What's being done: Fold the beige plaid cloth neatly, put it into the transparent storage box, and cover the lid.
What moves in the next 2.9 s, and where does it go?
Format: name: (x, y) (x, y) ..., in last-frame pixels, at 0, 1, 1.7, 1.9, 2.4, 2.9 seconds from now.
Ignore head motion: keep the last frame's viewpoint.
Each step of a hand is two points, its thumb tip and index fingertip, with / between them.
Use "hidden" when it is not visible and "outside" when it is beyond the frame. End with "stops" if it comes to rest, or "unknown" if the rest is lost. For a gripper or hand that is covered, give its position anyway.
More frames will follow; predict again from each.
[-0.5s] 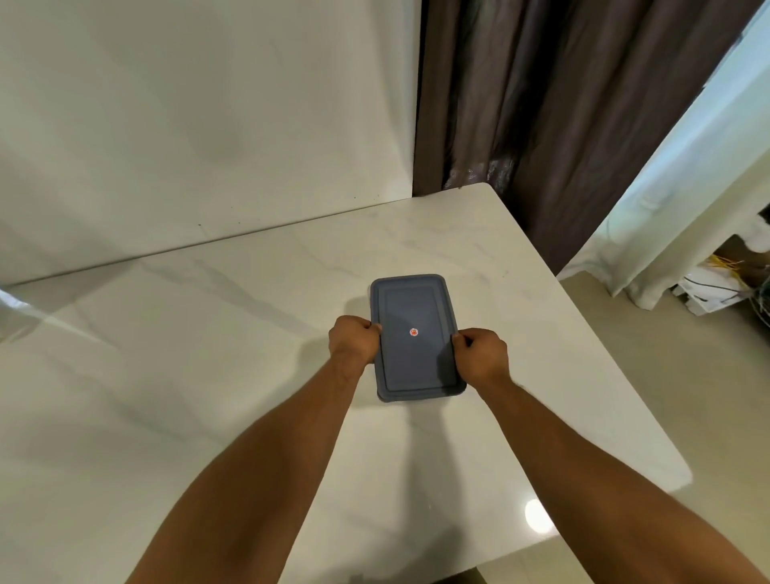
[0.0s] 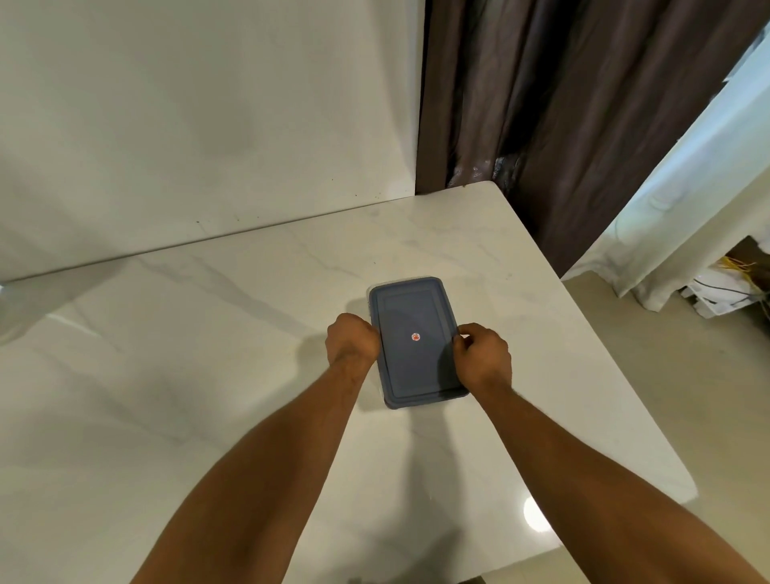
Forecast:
left hand: (369, 331)/(370, 340) (368, 319)/(366, 315) (371, 317)/(363, 312) (397, 312)/(376, 290) (403, 326)/(384, 299) (401, 334)/(380, 305)
right hand: (462, 336)/(461, 331) (462, 328)/(457, 326) (459, 328)/(459, 324) (430, 310)/(435, 293) (413, 327)/(419, 300) (413, 326)/(417, 295)

